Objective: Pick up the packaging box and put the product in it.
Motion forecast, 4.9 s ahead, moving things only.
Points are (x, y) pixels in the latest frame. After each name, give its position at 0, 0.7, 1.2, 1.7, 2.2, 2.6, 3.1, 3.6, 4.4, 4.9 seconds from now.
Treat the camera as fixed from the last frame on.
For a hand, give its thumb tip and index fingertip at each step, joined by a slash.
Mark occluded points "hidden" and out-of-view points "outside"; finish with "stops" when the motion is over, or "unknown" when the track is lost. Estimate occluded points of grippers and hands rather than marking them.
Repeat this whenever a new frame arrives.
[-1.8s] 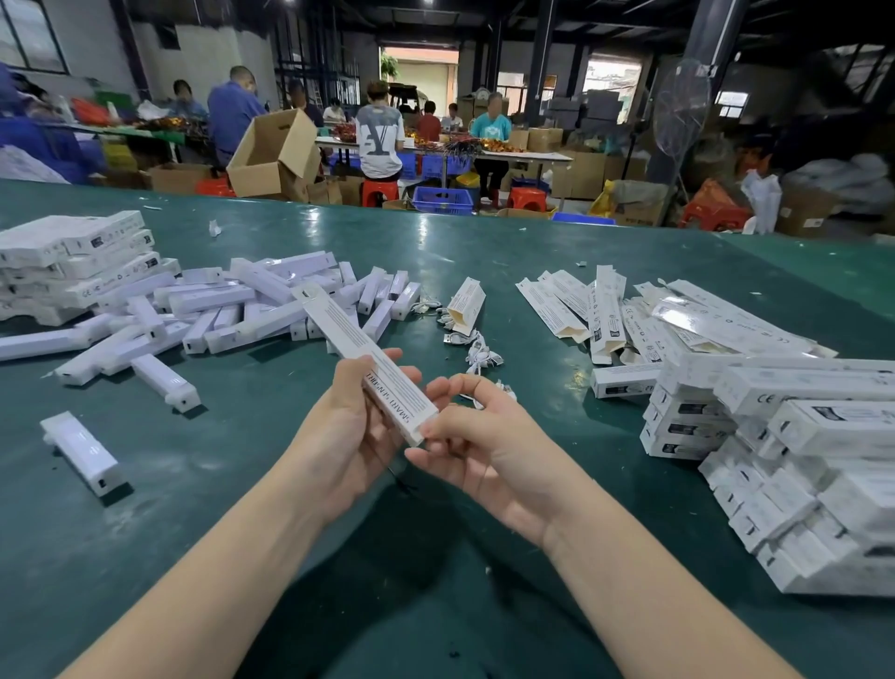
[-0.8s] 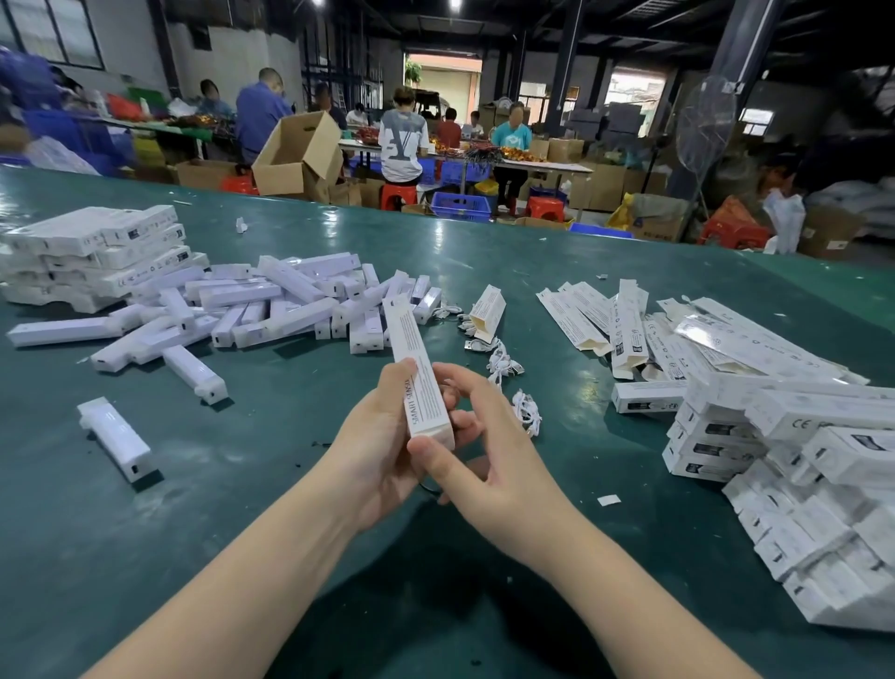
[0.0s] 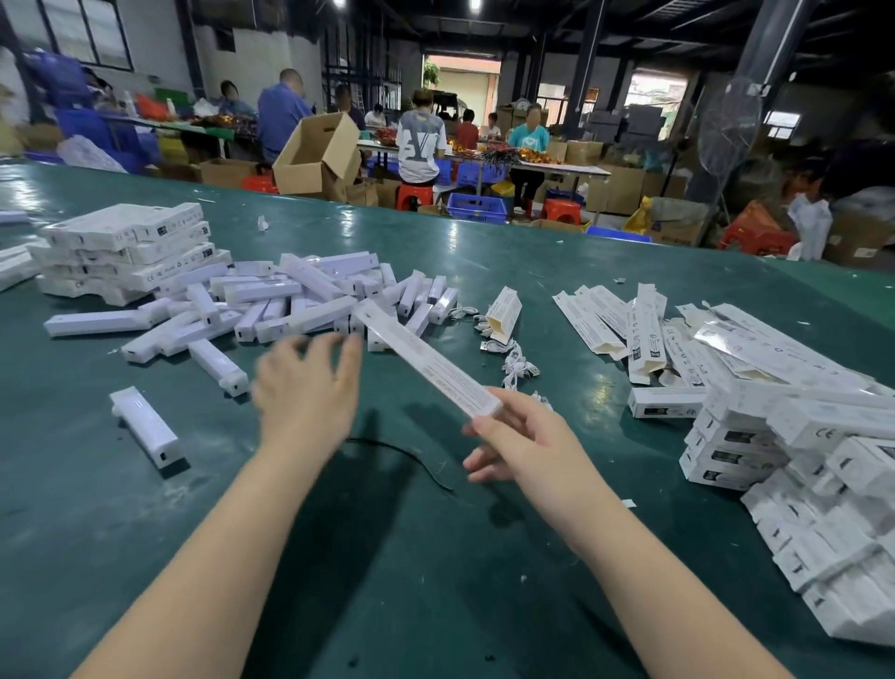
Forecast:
long white packaging box: (428, 360) (470, 399) (514, 362) (531, 363) (535, 376) (527, 391) (499, 373) (478, 363) (449, 357) (419, 374)
white LED light bar: (218, 365) (342, 357) (377, 310) (399, 322) (406, 347) (407, 367) hidden hidden hidden hidden
coiled white USB cable: (548, 413) (548, 413) (548, 413) (548, 413) (548, 413) (548, 413) hidden hidden (547, 415) (478, 405)
left hand: (346, 339)/(336, 350) (310, 343)/(285, 361) (335, 312)/(317, 282) (366, 325)/(346, 272) (365, 347)/(381, 291) (372, 364)/(402, 318) (421, 336)/(422, 313) (433, 331)/(408, 301) (454, 409)/(454, 397) (492, 401)/(462, 402)
right hand: (474, 421)/(465, 391) (530, 413)/(529, 383) (575, 405)/(588, 378) (585, 413)/(597, 383) (597, 419)/(603, 386) (592, 427)/(599, 399) (541, 418)/(553, 389) (517, 409)/(532, 381) (558, 428)/(552, 420) (477, 430)/(485, 369)

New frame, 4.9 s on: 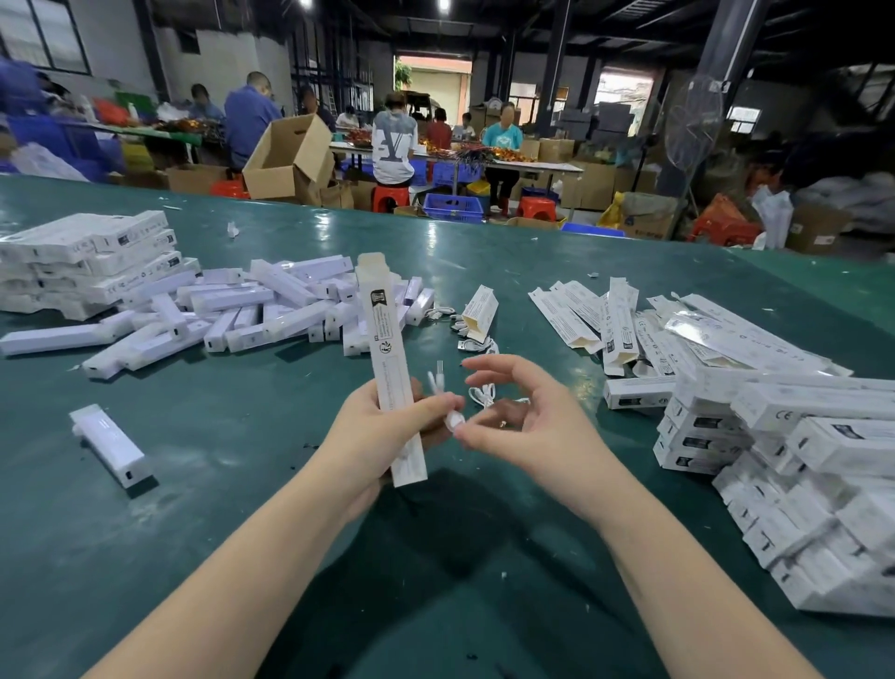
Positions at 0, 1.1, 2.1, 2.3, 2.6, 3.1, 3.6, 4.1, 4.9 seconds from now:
long white packaging box: (393, 378) (399, 383) (446, 402) (445, 400) (441, 411) (445, 414) (445, 420) (440, 429) (452, 441)
coiled white USB cable: (450, 406) (458, 405) (538, 335) (537, 348) (528, 357) (517, 369) hidden hidden hidden
left hand: (466, 401)/(437, 403) (456, 408)/(449, 401) (432, 421)/(412, 423) (435, 423)/(414, 426) (430, 431)/(411, 436) (452, 445)/(435, 446) (470, 450)/(442, 450) (478, 459)/(459, 458) (483, 467)/(457, 466)
right hand: (452, 431)/(458, 370) (454, 428)/(457, 386) (548, 343)/(532, 327) (542, 353)/(537, 339) (528, 371)/(533, 352) (519, 370)/(503, 352) (526, 365)/(516, 346) (510, 365)/(493, 345) (525, 344)/(514, 338)

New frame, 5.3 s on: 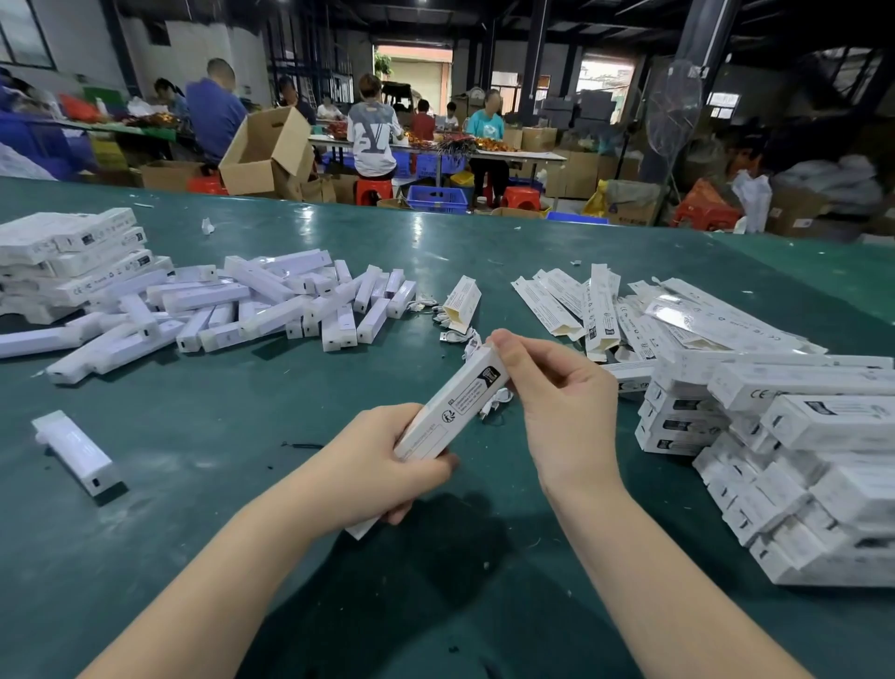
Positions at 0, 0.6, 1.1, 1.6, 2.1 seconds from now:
long white packaging box: (434, 431) (424, 428) (417, 426) (440, 362) (857, 401)
left hand: (453, 457)/(429, 455) (453, 449)/(427, 449) (467, 443)/(440, 447) (471, 476)/(480, 434) (458, 470)/(461, 469)
right hand: (497, 334)/(490, 339) (486, 340)/(469, 330) (468, 345)/(462, 325) (402, 381)/(417, 332) outside/(852, 376)

